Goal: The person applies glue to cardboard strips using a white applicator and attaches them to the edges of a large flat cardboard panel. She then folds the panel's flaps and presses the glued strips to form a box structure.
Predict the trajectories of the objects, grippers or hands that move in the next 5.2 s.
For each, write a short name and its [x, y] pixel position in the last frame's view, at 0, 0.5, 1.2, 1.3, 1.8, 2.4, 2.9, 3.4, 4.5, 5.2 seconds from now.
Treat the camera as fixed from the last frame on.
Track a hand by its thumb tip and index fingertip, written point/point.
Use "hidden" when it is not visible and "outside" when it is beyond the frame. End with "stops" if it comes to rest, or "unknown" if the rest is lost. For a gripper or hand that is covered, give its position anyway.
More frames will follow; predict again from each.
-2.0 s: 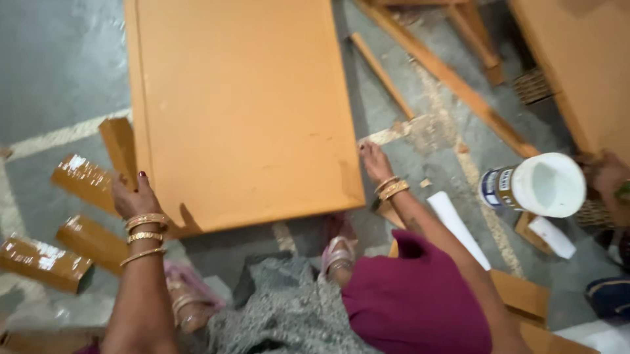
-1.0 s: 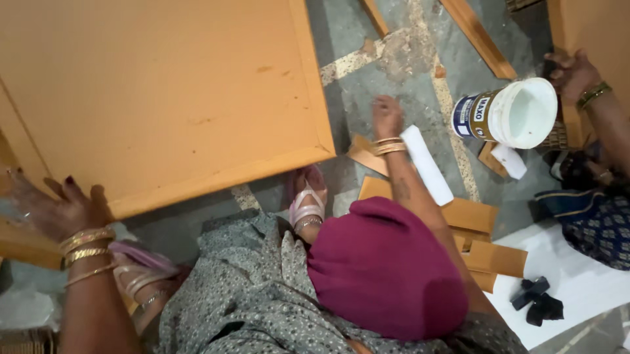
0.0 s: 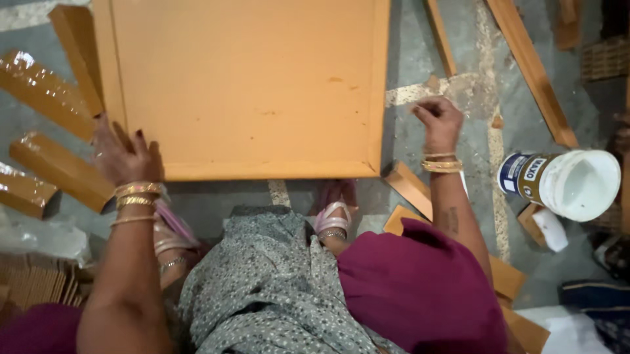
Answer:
large cardboard panel with support beams: [244, 74] [213, 89] [213, 96] [211, 96] [213, 104] [211, 121] [222, 115] [229, 116] [205, 91] [205, 91]
small cardboard scrap: [413, 106] [356, 83] [357, 90] [353, 93] [342, 118] [361, 139] [471, 119] [451, 126] stops
left hand: [138, 132]/[101, 114] [142, 138]/[102, 121] [144, 136]/[104, 119] [144, 136]/[104, 119] [144, 135]/[103, 119] [143, 133]/[101, 116] [141, 135]/[99, 119] [145, 135]/[103, 120] [167, 138]/[115, 115] [165, 128]/[114, 105]
right hand: [418, 110]/[422, 104] [370, 82]/[372, 80] [375, 88]/[371, 87] [371, 92]/[370, 89] [360, 114]/[360, 113] [383, 130]/[379, 126] [482, 119]/[485, 116] [439, 126]/[448, 129] [342, 92]/[364, 47] [290, 109]/[307, 56]

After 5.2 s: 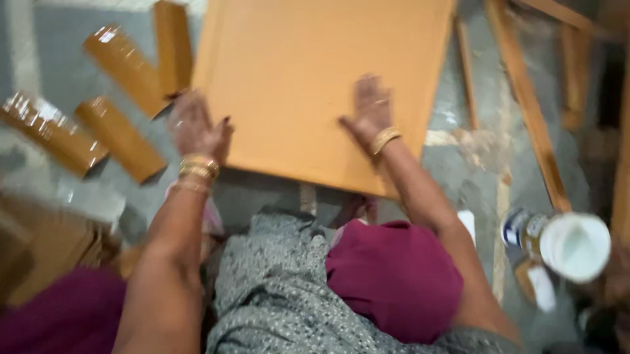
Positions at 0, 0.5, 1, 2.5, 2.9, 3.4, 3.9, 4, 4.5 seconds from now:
left hand: [231, 115]/[196, 87] [234, 119]/[203, 93] [246, 152]/[217, 127] [233, 118]/[225, 94] [273, 138]/[251, 110] [257, 133]/[253, 112] [331, 157]/[321, 123] [370, 166]/[373, 134] [378, 43]/[368, 14]
right hand: [338, 120]/[359, 80] [385, 85]/[408, 56] [370, 106]/[387, 84] [375, 154]/[397, 131] [307, 179]/[304, 146] [340, 143]/[353, 104] [401, 111]/[412, 96] [404, 126]/[407, 113] [406, 148]/[405, 137]

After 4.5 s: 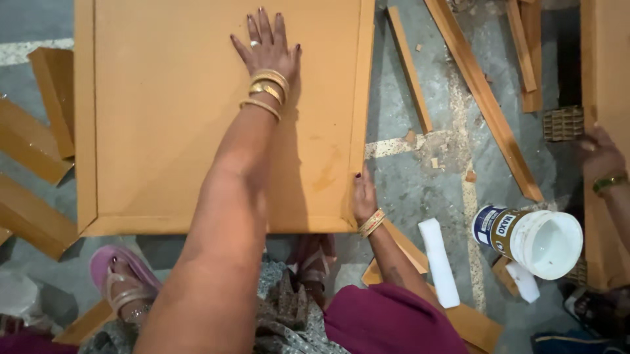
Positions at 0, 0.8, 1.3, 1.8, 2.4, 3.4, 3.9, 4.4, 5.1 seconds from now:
large cardboard panel with support beams: [222, 98] [222, 98] [222, 98] [222, 98] [222, 98] [222, 98] [222, 98] [244, 65] [254, 40]
left hand: [312, 59]/[295, 25] [187, 131]/[149, 100] [203, 191]/[200, 191] [383, 209]/[385, 185] [400, 181]/[381, 161] [350, 188]/[337, 150] [352, 183]/[341, 147] [208, 162]/[218, 159] [112, 150]/[104, 147]
right hand: [359, 174]/[358, 158] [347, 151]/[374, 119] [280, 228]/[280, 186] [402, 247]/[368, 192] [406, 298]/[395, 217] [367, 251]/[341, 197] [365, 256]/[346, 205] [366, 156]/[371, 141] [365, 161]/[358, 149]

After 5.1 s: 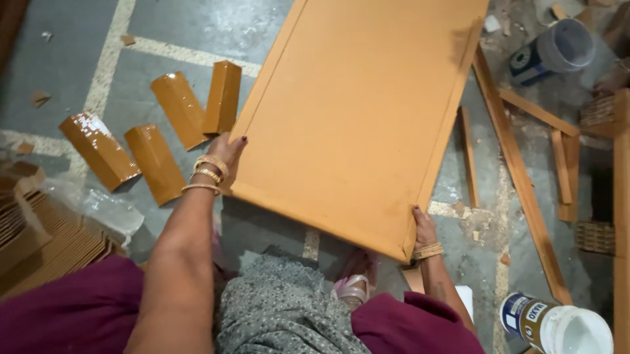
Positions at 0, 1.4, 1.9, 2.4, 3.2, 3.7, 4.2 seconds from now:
large cardboard panel with support beams: [359, 103] [361, 105] [368, 100] [375, 78] [332, 85] [304, 37] [357, 71]
left hand: [244, 139]/[234, 138] [241, 145]/[238, 138] [240, 144]/[240, 138] [245, 155]/[251, 152] [295, 168]/[309, 172] [321, 178]/[338, 182] [300, 171]/[318, 171]
right hand: [414, 206]/[408, 199] [430, 220]/[427, 208] [440, 215]/[439, 197] [473, 184]/[484, 151] [273, 130]/[298, 94] [160, 73]/[201, 58] [250, 145]/[263, 137]

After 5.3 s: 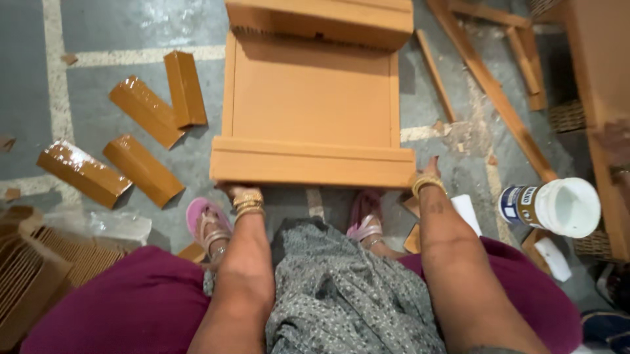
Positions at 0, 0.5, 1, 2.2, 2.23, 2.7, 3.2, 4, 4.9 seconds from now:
large cardboard panel with support beams: [315, 69] [311, 104] [315, 108] [301, 128] [301, 128] [301, 128] [318, 114] [305, 68] [259, 29]
left hand: [213, 176]/[225, 156] [199, 167]/[211, 166] [168, 197]/[139, 177] [140, 336]/[128, 324] [151, 341]/[137, 328] [157, 307]/[127, 291] [183, 108]/[162, 118] [229, 144]/[199, 168] [218, 141]/[201, 134]
right hand: [441, 148]/[427, 161] [425, 140]/[415, 154] [395, 123]/[398, 125] [388, 145]/[398, 128] [387, 152]/[399, 131] [405, 155]/[413, 156] [385, 155]/[391, 158] [397, 157]/[404, 157] [208, 102]/[223, 116]

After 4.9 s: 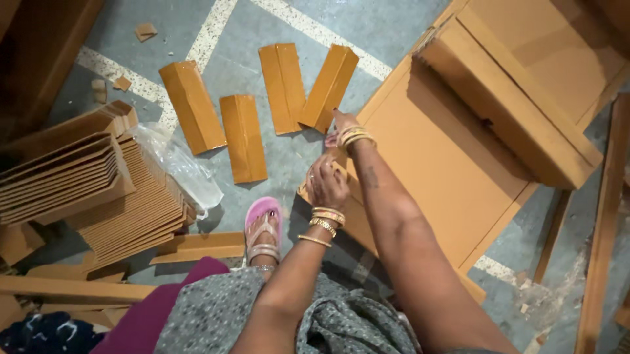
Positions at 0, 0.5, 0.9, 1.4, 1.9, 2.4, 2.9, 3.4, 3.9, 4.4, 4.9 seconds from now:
large cardboard panel with support beams: [482, 128] [502, 137] [486, 156] [461, 154] [448, 161] [451, 160] [482, 159] [456, 131] [456, 126] [471, 128] [472, 151]
glue-coated folded cardboard strip: [328, 88] [338, 88] [347, 89] [485, 190] [498, 175] [496, 172] [493, 167] stops
glue-coated folded cardboard strip: [282, 88] [282, 88] [282, 88] [282, 88] [282, 88] [282, 88] [282, 88] [282, 88] [281, 70] [292, 54] [346, 98]
left hand: [338, 171]/[331, 156] [344, 177]/[338, 162] [340, 179]/[333, 166] [335, 175]/[328, 161] [334, 177]/[325, 162] [336, 179]/[327, 166] [340, 181]/[331, 167] [335, 179]/[331, 167] [336, 178]/[332, 168] [334, 181]/[332, 170] [326, 185]/[324, 176]
right hand: [336, 105]/[336, 123] [339, 107]/[336, 105] [335, 98]/[331, 101] [462, 185]/[461, 185] [466, 166]/[477, 166] [456, 166]/[467, 164] [345, 115]/[348, 113] [316, 109]/[312, 116] [303, 113]/[298, 119] [310, 97]/[310, 98] [373, 117]/[369, 117]

